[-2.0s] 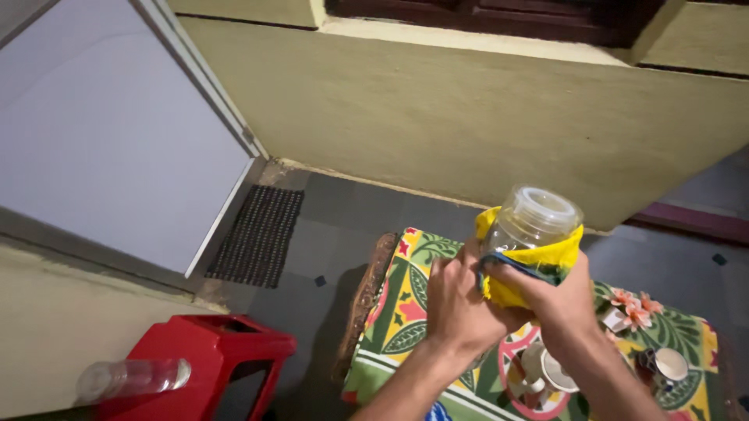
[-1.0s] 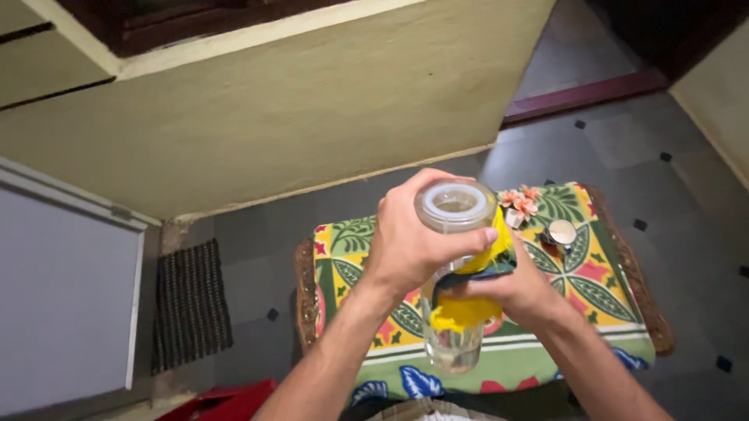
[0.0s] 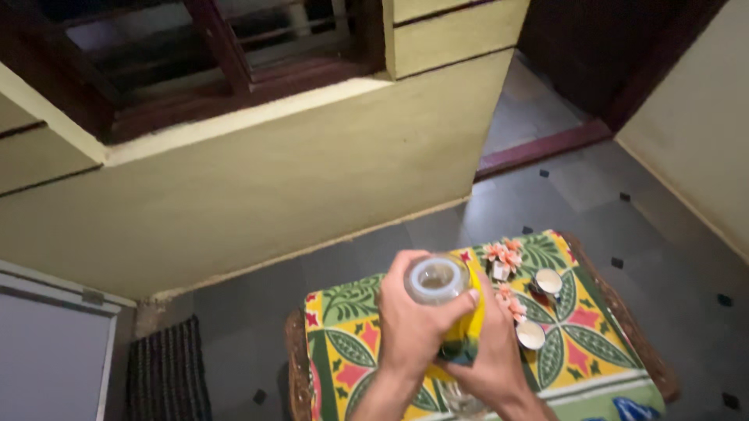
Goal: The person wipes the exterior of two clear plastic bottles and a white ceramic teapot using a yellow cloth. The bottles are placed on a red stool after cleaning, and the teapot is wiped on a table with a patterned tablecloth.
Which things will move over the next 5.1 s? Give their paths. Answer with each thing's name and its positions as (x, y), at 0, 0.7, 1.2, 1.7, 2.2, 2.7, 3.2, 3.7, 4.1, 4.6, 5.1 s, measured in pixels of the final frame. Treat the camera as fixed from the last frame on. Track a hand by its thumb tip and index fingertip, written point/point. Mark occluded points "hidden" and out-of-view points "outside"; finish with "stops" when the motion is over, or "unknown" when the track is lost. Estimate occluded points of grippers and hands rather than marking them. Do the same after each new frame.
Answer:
clear plastic bottle: (447, 322) (417, 325) (381, 354) (366, 337) (361, 288) (391, 334) (391, 330) (367, 297) (339, 303) (325, 300) (372, 288)
yellow cloth: (466, 327) (438, 337) (419, 349) (384, 322) (392, 308) (419, 338) (422, 316) (396, 313) (410, 319) (427, 293) (426, 331)
left hand: (472, 291)/(439, 261) (426, 285)/(394, 271) (371, 319)/(359, 300) (369, 286)/(333, 283) (346, 249)/(328, 251) (366, 280)/(381, 245) (376, 280)/(371, 241) (367, 256)/(339, 254) (267, 262)/(269, 260) (239, 293)/(229, 289) (379, 301)/(360, 263)
right hand: (424, 350)/(461, 271) (417, 352)/(431, 286) (408, 360)/(390, 331) (348, 361)/(367, 287) (370, 333)/(386, 265) (431, 358)/(390, 317) (417, 336)/(384, 293) (360, 348)/(385, 268) (393, 355)/(395, 279) (432, 285)/(416, 278) (423, 282)/(397, 298)

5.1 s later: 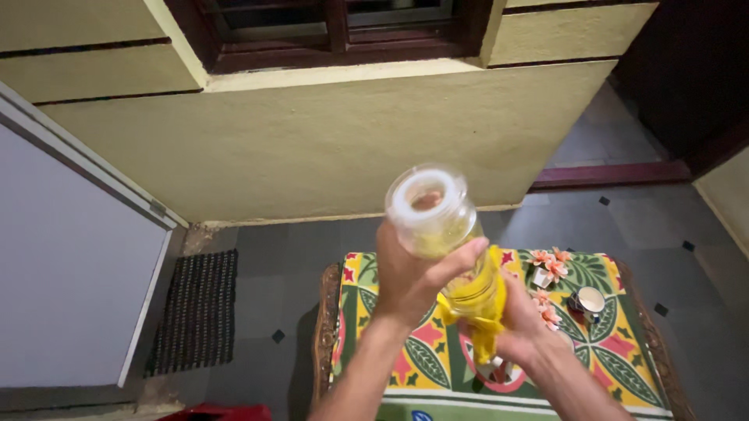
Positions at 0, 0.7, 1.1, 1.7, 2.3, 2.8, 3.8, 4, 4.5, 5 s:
clear plastic bottle: (451, 246) (435, 262) (447, 309) (406, 342) (419, 350) (429, 331) (423, 307) (441, 291) (364, 317) (163, 419)
yellow cloth: (482, 304) (524, 284) (468, 286) (425, 286) (426, 283) (446, 289) (487, 327) (462, 310) (395, 321) (353, 333)
left hand: (481, 246)/(461, 212) (470, 275)/(435, 238) (473, 339)/(465, 299) (443, 286)/(428, 268) (464, 299)/(447, 297) (462, 325)/(447, 305) (460, 283)/(428, 248) (481, 271)/(443, 238) (396, 314)/(348, 245) (197, 381)/(139, 394)
right hand: (490, 259)/(461, 267) (526, 272)/(509, 266) (443, 327)/(431, 262) (448, 343)/(413, 271) (425, 289)/(420, 258) (440, 319)/(434, 268) (471, 327)/(462, 273) (428, 349)/(438, 259) (384, 355)/(374, 277) (327, 345)/(320, 324)

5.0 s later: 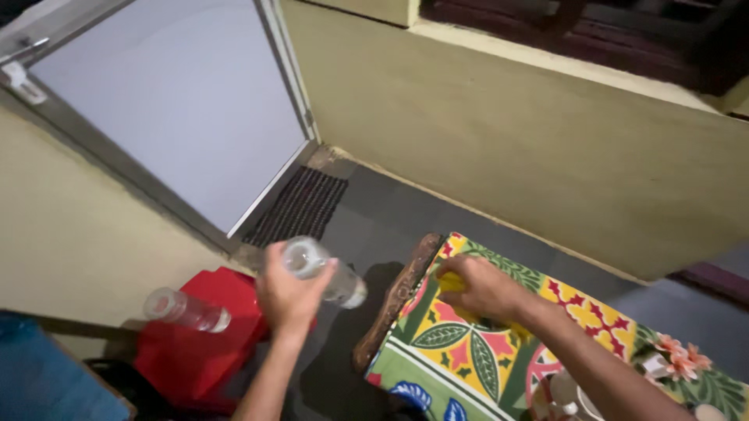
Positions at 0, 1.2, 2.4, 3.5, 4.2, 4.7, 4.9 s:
clear plastic bottle: (325, 274) (185, 354) (176, 351) (191, 339) stops
yellow cloth: (470, 302) (451, 315) (448, 328) (477, 312) (596, 326) (650, 341) (648, 386)
left hand: (331, 265)/(290, 249) (185, 341)/(140, 362) (176, 336)/(128, 356) (482, 292)/(473, 288) (575, 307)/(594, 280) (625, 338)/(652, 309) (629, 359)/(646, 324)
right hand: (443, 299)/(441, 278) (442, 306)/(429, 281) (436, 325)/(426, 300) (484, 316)/(472, 275) (600, 312)/(592, 302) (654, 361)/(641, 344) (644, 370)/(628, 333)

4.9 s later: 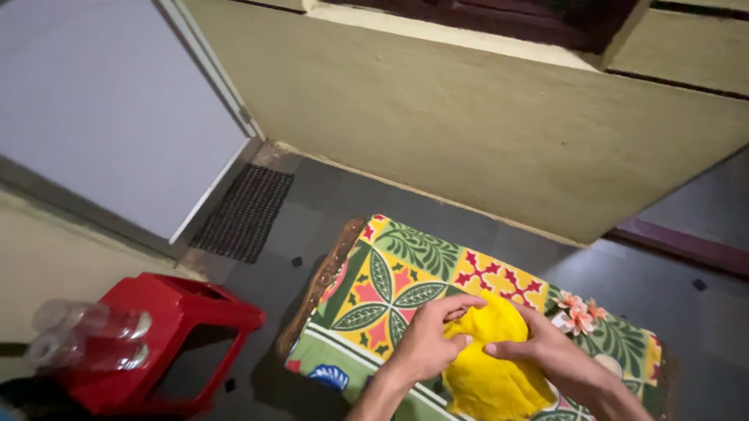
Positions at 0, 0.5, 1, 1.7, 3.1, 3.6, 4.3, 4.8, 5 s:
yellow cloth: (491, 360) (484, 342) (517, 351) (503, 367) (576, 387) (557, 398) (560, 396) (575, 377) (569, 326)
white ceramic teapot: (485, 377) (485, 377) (485, 377) (485, 377) (506, 379) (509, 377) (504, 377) (490, 350) (488, 338)
left hand: (470, 337)/(485, 302) (441, 335)/(437, 331) (454, 379)/(452, 371) (432, 400)/(429, 391) (502, 379)/(482, 397) (508, 372)/(486, 390) (504, 372)/(489, 353) (485, 346)/(456, 367) (480, 336)/(452, 363)
right hand: (489, 345)/(490, 310) (496, 337)/(486, 323) (522, 368)/(526, 342) (508, 392)/(500, 371) (597, 388)/(589, 394) (577, 396)/(570, 401) (580, 397)/(573, 401) (603, 382)/(599, 392) (594, 361)/(592, 370)

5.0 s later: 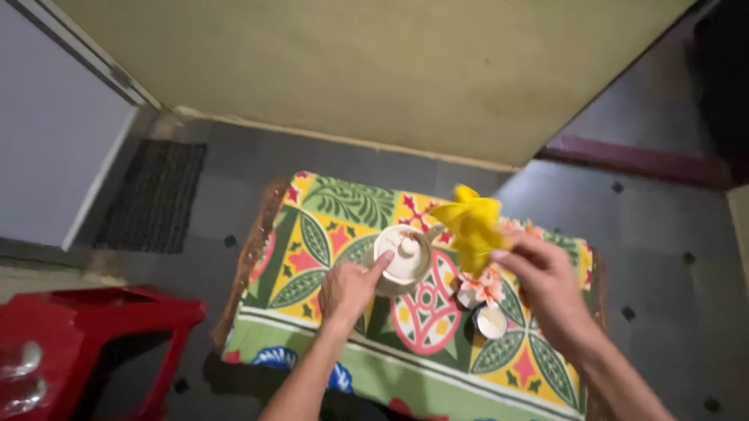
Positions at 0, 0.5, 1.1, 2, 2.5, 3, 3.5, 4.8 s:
yellow cloth: (472, 228) (321, 270) (273, 252) (333, 283) (340, 280) (338, 264) (340, 257) (327, 261)
white ceramic teapot: (401, 258) (330, 285) (280, 263) (260, 240) (278, 232) (282, 211) (304, 202) (276, 194)
left hand: (391, 257)/(368, 290) (323, 286)/(314, 294) (287, 264)/(282, 281) (259, 230)/(226, 260) (252, 211)/(233, 247) (247, 189)/(240, 185) (234, 217)/(251, 205) (256, 141)/(279, 154)
right hand: (496, 258)/(495, 268) (343, 285)/(336, 259) (290, 250)/(294, 237) (323, 214)/(324, 241) (354, 206)/(361, 234) (364, 193)/(369, 225) (374, 184)/(368, 217) (352, 182)/(342, 208)

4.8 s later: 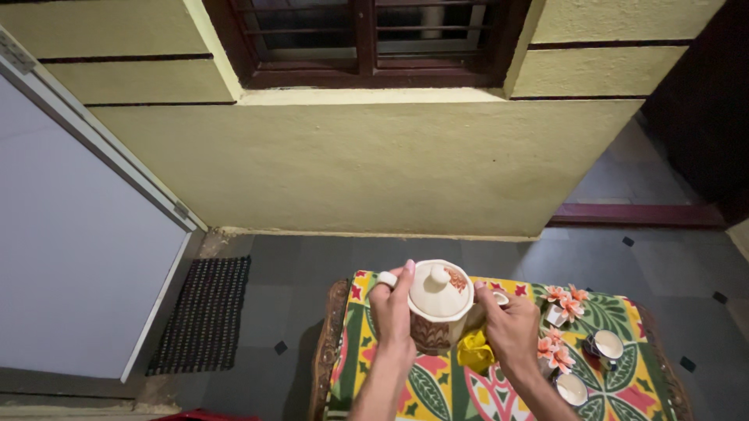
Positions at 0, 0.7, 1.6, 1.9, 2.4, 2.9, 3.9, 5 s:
yellow cloth: (474, 350) (507, 284) (471, 280) (453, 294) (446, 273) (441, 297) (476, 307) (510, 298)
white ceramic teapot: (440, 304) (438, 309) (444, 330) (430, 312) (435, 312) (431, 292) (460, 326) (446, 311)
left hand: (407, 266)/(415, 271) (414, 274)/(413, 275) (416, 296)/(417, 297) (403, 283)/(404, 286) (410, 278)/(409, 282) (404, 272)/(408, 277) (425, 281)/(433, 293) (411, 273)/(415, 284)
right hand: (480, 284)/(471, 304) (527, 254)/(515, 252) (477, 266)/(474, 264) (463, 325)/(466, 289) (463, 316)/(455, 274) (434, 360)/(424, 328) (465, 277)/(461, 272) (532, 281)/(527, 278)

